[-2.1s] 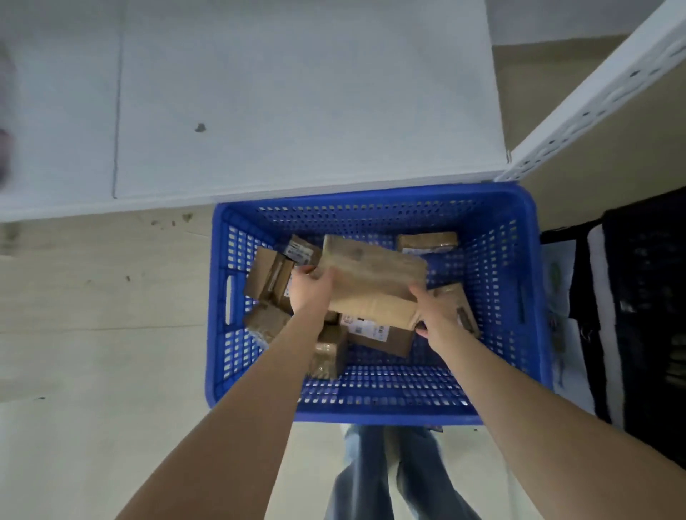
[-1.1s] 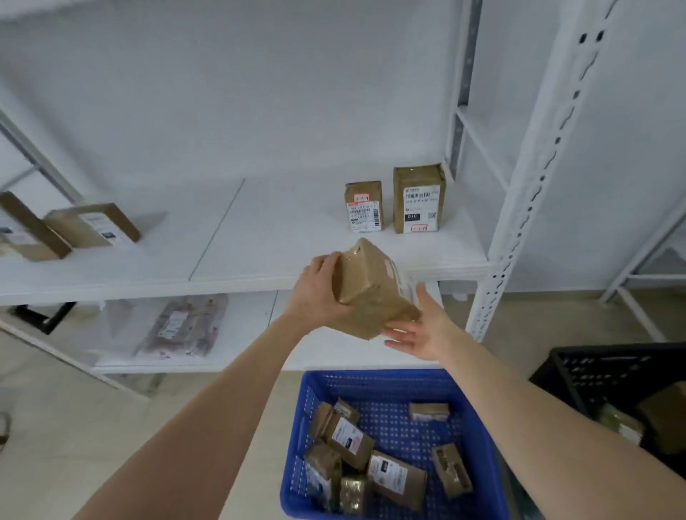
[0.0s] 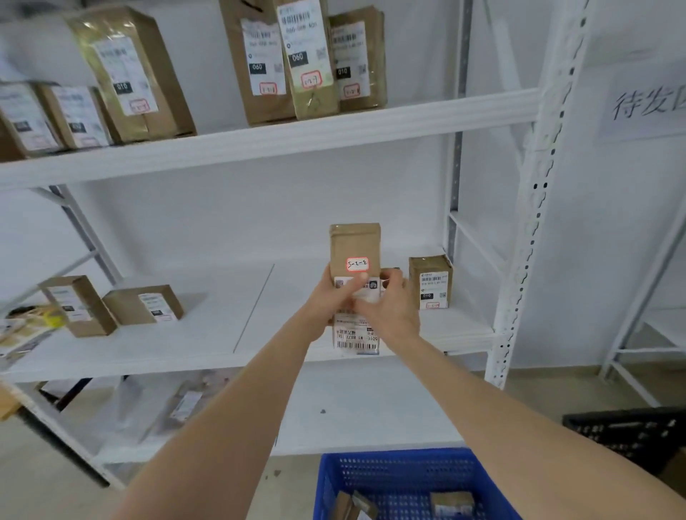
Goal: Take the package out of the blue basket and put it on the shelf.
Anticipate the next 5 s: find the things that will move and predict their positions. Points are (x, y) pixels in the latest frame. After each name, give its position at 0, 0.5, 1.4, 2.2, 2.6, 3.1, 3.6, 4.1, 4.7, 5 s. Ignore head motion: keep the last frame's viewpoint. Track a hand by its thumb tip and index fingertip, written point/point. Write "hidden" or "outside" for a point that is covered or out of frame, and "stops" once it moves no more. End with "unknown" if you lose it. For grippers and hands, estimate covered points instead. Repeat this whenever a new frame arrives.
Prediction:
tall brown cardboard package with long white label: (355, 287) (366, 289) (357, 261) (350, 210) (330, 121) (200, 28) (166, 25) (168, 58) (170, 74) (176, 73)
left hand: (368, 272)/(352, 263) (379, 313)/(342, 246) (363, 273)/(360, 266) (333, 211)/(337, 210) (309, 110)/(316, 126) (159, 25)/(190, 38) (132, 30)/(155, 29) (139, 57)/(157, 63) (144, 9)/outside (149, 14)/outside
right hand: (346, 296)/(380, 275) (376, 274)/(374, 278) (353, 311)/(389, 286) (368, 244)/(374, 230) (352, 172)/(358, 156) (240, 92)/(241, 75) (210, 75)/(211, 56) (198, 89)/(196, 72) (203, 100)/(205, 73) (206, 98)/(165, 53)

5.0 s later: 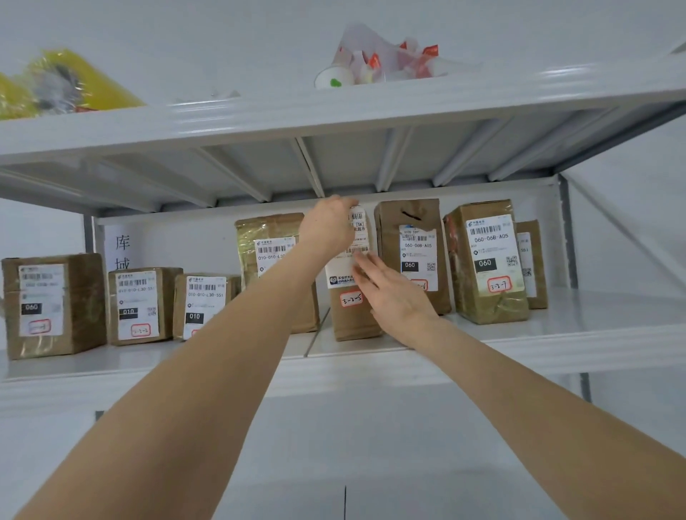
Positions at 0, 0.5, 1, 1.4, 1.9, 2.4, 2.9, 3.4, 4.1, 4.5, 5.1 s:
left hand: (341, 222)/(353, 195) (337, 226)/(354, 200) (338, 231)/(354, 207) (332, 235)/(352, 212) (336, 245)/(348, 214) (338, 249)/(349, 213) (329, 242)/(343, 208) (325, 252)/(344, 220) (349, 333)/(360, 298) outside/(428, 507) outside
right hand: (381, 300)/(351, 256) (390, 299)/(353, 261) (383, 301)/(352, 263) (379, 297)/(351, 265) (376, 298)/(350, 267) (374, 302)/(350, 269) (376, 299)/(352, 273) (377, 308)/(353, 279) (405, 351)/(388, 319) outside/(456, 516) outside

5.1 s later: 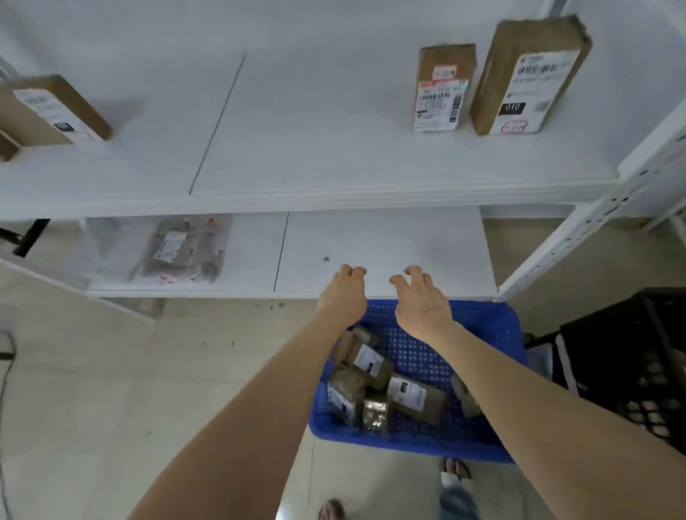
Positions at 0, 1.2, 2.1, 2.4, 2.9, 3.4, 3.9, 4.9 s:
flat cardboard box with 060 label: (369, 362) (381, 371) (423, 316) (429, 284) (419, 247) (310, 83) (329, 54) (232, 54)
left hand: (352, 293)/(360, 268) (372, 362)/(367, 349) (398, 288)/(383, 263) (405, 278)/(396, 285) (358, 230)/(364, 226) (254, 106)/(278, 97) (260, 103)/(273, 76) (232, 87)/(245, 71)
right hand: (406, 304)/(393, 275) (415, 378)/(411, 355) (426, 329)/(431, 315) (432, 299)/(432, 298) (425, 267)/(421, 254) (383, 177)/(384, 144) (359, 137)/(375, 122) (293, 108)/(307, 107)

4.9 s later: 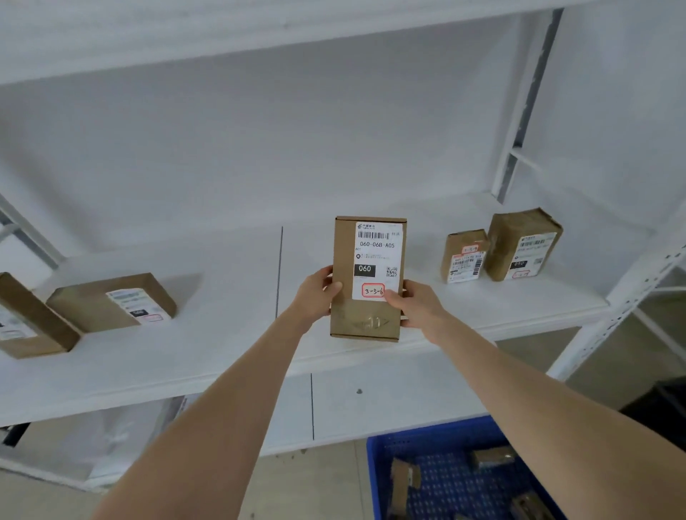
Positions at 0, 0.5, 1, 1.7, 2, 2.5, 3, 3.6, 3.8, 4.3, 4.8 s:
flat cardboard box with 060 label: (368, 279) (328, 273) (311, 289) (312, 289) (311, 288) (311, 282) (310, 272) (308, 258) stops
left hand: (335, 284)/(337, 269) (297, 292)/(296, 270) (294, 294)/(278, 271) (301, 277)/(312, 251) (300, 275)/(311, 248) (301, 267)/(309, 246) (303, 257)/(308, 233) (298, 244)/(308, 220) (298, 242)/(307, 218) (300, 251)/(307, 214) (298, 256)/(308, 216)
right hand: (382, 293)/(386, 287) (344, 290)/(348, 273) (331, 301)/(336, 282) (338, 334)/(341, 295) (341, 341)/(331, 305) (338, 336)/(328, 302) (334, 326)/(325, 292) (330, 304)/(322, 277) (329, 303)/(321, 277) (335, 318)/(327, 287) (341, 324)/(331, 296)

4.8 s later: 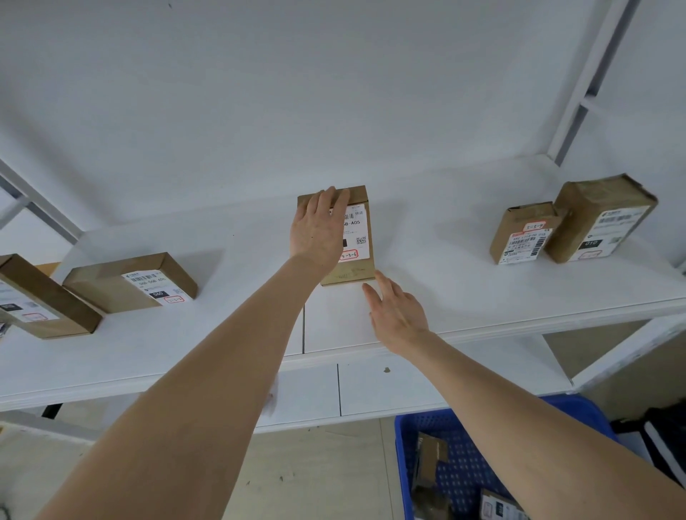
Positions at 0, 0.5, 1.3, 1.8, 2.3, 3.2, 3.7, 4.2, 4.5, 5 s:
flat cardboard box with 010 label: (502, 507) (502, 507) (502, 507) outside (511, 471) (595, 380) (638, 335) (668, 320) (611, 319) (526, 322)
left hand: (330, 236)/(341, 188) (388, 315)/(401, 297) (522, 487)/(508, 471) (495, 511)/(485, 505) (484, 443)/(476, 430) (545, 408)/(536, 409) (586, 380)/(569, 368) (652, 359)/(617, 334) (592, 368)/(561, 332) (534, 336)/(506, 320)
right hand: (378, 313)/(367, 280) (435, 336)/(422, 299) (563, 486)/(561, 476) outside (538, 468)/(542, 481) (621, 410)/(600, 396) (685, 362)/(662, 335) outside outside/(650, 351) (588, 387)/(564, 337)

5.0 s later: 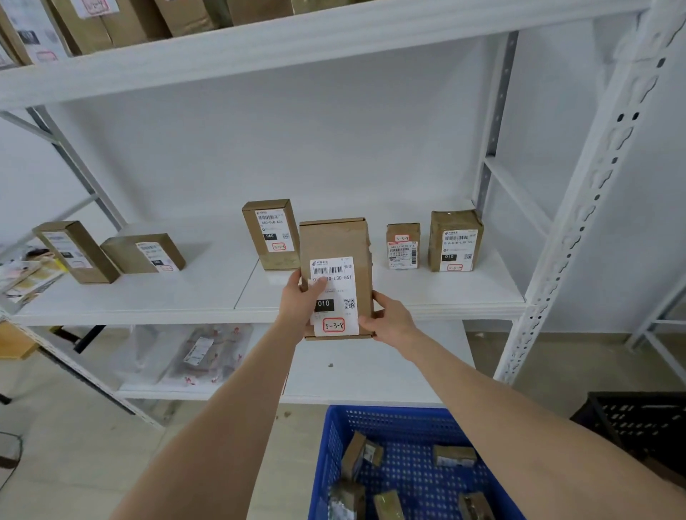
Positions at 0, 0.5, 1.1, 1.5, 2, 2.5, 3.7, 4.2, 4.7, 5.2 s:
flat cardboard box with 010 label: (337, 279) (333, 251) (343, 254) (343, 253) (342, 254) (341, 252) (343, 235) (343, 235) (344, 227) (344, 224)
left hand: (323, 278)/(315, 271) (322, 260)/(315, 245) (339, 259)/(325, 242) (333, 244)/(338, 219) (329, 250)/(347, 222) (320, 245)/(342, 226) (325, 224)/(344, 205) (327, 227)/(344, 209) (327, 220)/(346, 199) (328, 216)/(347, 195)
right hand: (358, 317)/(363, 294) (359, 284)/(360, 266) (367, 284)/(374, 269) (357, 291)/(378, 267) (353, 303)/(373, 280) (354, 301)/(375, 278) (356, 283)/(373, 263) (352, 285)/(372, 264) (353, 274)/(371, 256) (351, 272)/(367, 256)

